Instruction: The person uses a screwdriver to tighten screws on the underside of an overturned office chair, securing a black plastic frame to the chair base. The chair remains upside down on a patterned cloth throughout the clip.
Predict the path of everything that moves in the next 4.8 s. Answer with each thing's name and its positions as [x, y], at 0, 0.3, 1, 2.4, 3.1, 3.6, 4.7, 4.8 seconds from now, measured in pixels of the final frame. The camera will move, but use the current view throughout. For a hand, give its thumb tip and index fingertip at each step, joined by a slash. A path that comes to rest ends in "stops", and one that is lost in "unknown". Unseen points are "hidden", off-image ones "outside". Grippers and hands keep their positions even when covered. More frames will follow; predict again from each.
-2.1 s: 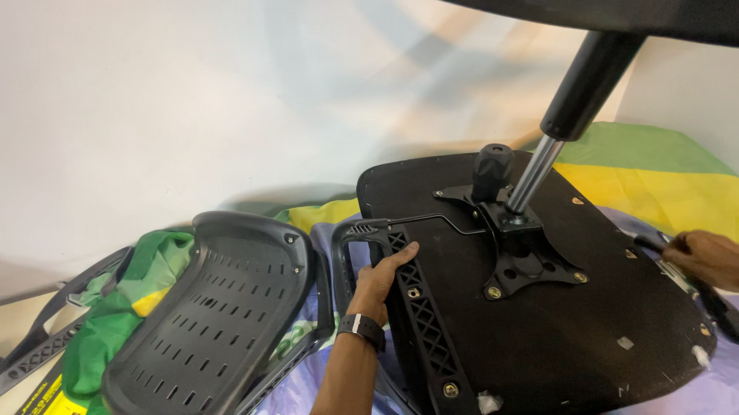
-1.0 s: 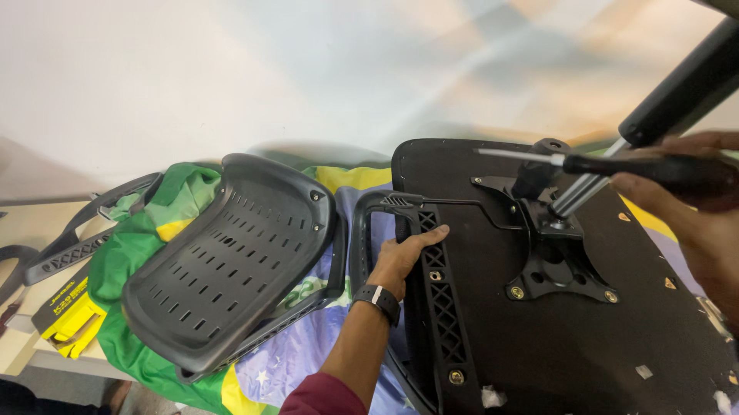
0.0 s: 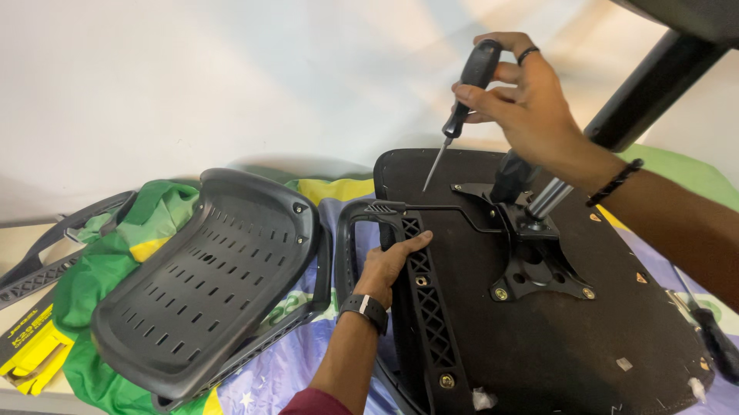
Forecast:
black-handled screwdriver: [463, 108] [442, 119] [429, 128] [440, 134] stops
right hand: [465, 92]/[478, 44] [427, 105]/[459, 58] [416, 113]/[442, 70] [437, 111]/[454, 69] [434, 113]/[449, 72] [444, 111]/[449, 60] [449, 98]/[447, 56] [445, 102]/[445, 70]

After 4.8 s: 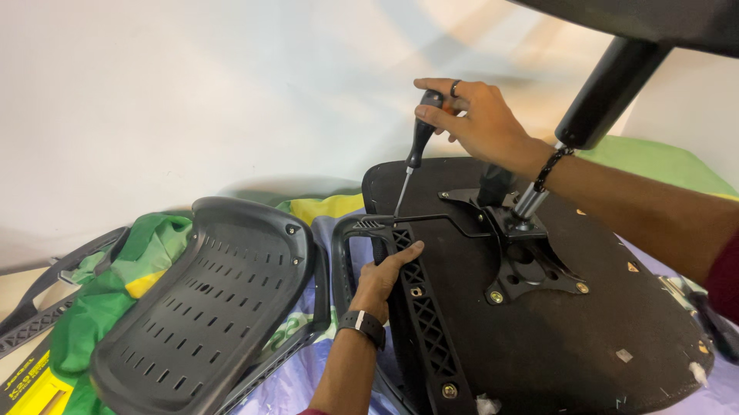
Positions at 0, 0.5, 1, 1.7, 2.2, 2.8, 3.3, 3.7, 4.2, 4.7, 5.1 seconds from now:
black-handled screwdriver: [418, 146] [423, 148] [425, 151] [421, 147] [418, 149] [433, 161] [419, 155] [424, 163] [419, 166] [420, 165] [412, 167]
left hand: [419, 246]/[411, 258] [418, 245]/[408, 257] [420, 246]/[407, 261] [419, 247]/[413, 258] [419, 246]/[409, 258] [384, 236]/[408, 255] [380, 240]/[398, 254] [381, 242]/[393, 262] [406, 238]/[395, 256] [405, 230]/[383, 257] [408, 232]/[391, 253]
right hand: [420, 114]/[417, 83] [432, 122]/[435, 90] [431, 119]/[436, 83] [416, 120]/[417, 84] [415, 125]/[427, 114] [446, 170]/[453, 150] [430, 163]/[425, 149] [438, 175]/[428, 153] [421, 177]/[429, 163] [420, 177]/[442, 163] [431, 180]/[420, 164]

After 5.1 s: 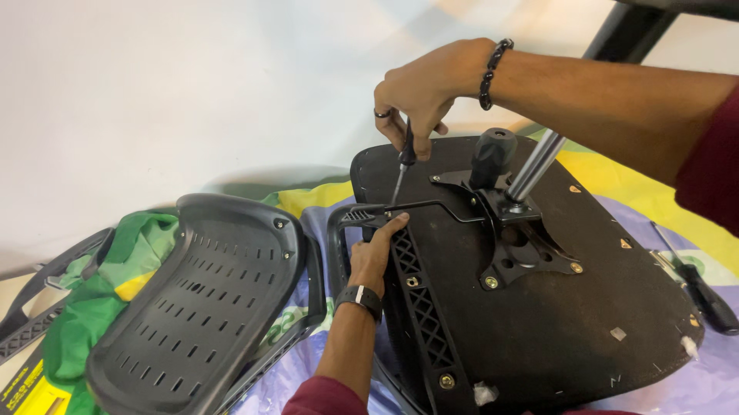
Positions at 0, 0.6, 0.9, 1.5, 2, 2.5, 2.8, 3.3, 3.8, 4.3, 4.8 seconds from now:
right hand: [428, 165]/[415, 148] [430, 157]/[422, 141] [427, 158]/[416, 142] [413, 165]/[431, 148] [422, 158]/[412, 139] [425, 163]/[412, 144] [410, 163]/[422, 143] [408, 161]/[424, 145] [409, 161]/[428, 144] [405, 163]/[426, 144] [407, 166]/[428, 147]

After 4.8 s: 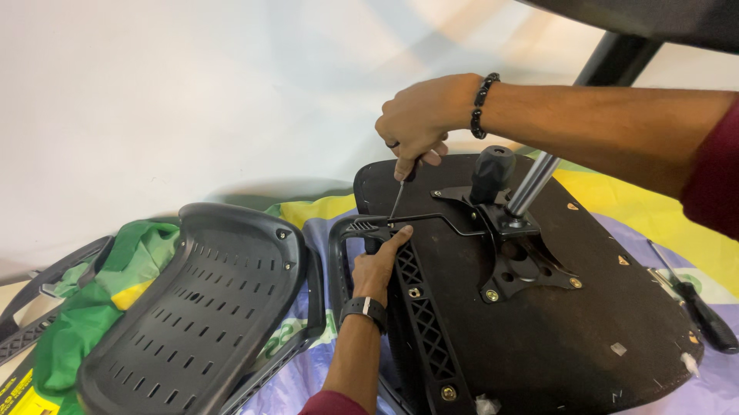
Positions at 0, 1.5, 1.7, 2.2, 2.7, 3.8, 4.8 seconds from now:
left hand: [408, 233]/[382, 254] [411, 234]/[388, 252] [413, 234]/[382, 255] [410, 233]/[380, 253] [409, 234]/[378, 257] [411, 235]/[382, 256] [413, 252]/[391, 262]
right hand: [408, 182]/[429, 163] [408, 184]/[437, 164] [428, 187]/[420, 166] [400, 184]/[423, 166] [407, 187]/[429, 167] [406, 183]/[429, 165] [422, 189]/[419, 170]

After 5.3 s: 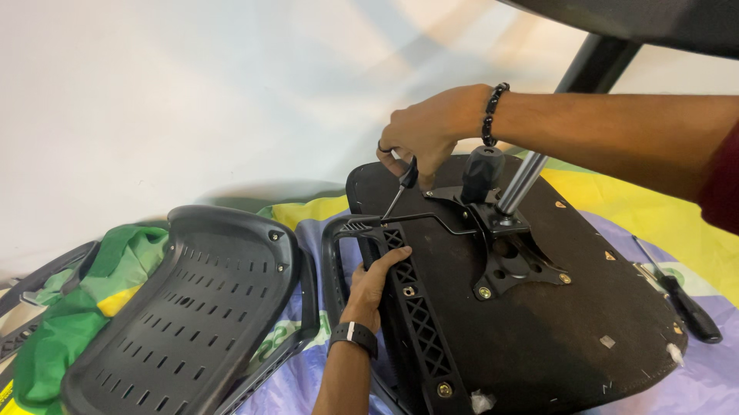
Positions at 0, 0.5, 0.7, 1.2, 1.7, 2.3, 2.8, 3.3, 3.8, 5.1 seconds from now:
black-handled screwdriver: [410, 174] [413, 168] [406, 171] [414, 170] [410, 174] [400, 174] [395, 170] [405, 177] stops
left hand: [405, 251]/[381, 264] [407, 252]/[393, 260] [405, 252]/[390, 260] [407, 252]/[395, 256] [406, 254]/[388, 260] [408, 253]/[387, 261] [407, 253]/[388, 261] [408, 253]/[389, 260] [408, 253]/[389, 262] [406, 254]/[383, 262]
right hand: [428, 190]/[418, 173] [408, 186]/[420, 173] [428, 182]/[413, 170] [414, 191]/[429, 171] [411, 189]/[434, 173] [401, 186]/[423, 166] [410, 180]/[400, 163] [421, 191]/[417, 170] [407, 188]/[426, 172] [406, 187]/[433, 174]

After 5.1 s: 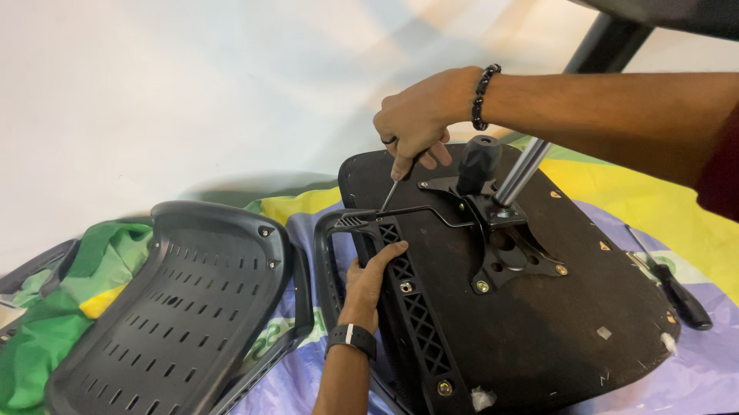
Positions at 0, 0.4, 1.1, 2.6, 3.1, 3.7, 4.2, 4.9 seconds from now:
black-handled screwdriver: [406, 168] [397, 167] [401, 168] [410, 146] [407, 146] [390, 149] [401, 151] [401, 151]
left hand: [403, 247]/[378, 255] [403, 248]/[382, 254] [364, 228]/[357, 185] [422, 161]/[404, 151] [428, 152]/[403, 143] [414, 154]/[397, 109] [397, 156]/[369, 132] [359, 224]/[363, 209]
right hand: [403, 179]/[430, 166] [407, 180]/[407, 160] [413, 172]/[407, 162] [408, 131]/[418, 91] [407, 123]/[416, 97] [387, 136]/[387, 104] [393, 131]/[404, 105] [409, 128]/[398, 104]

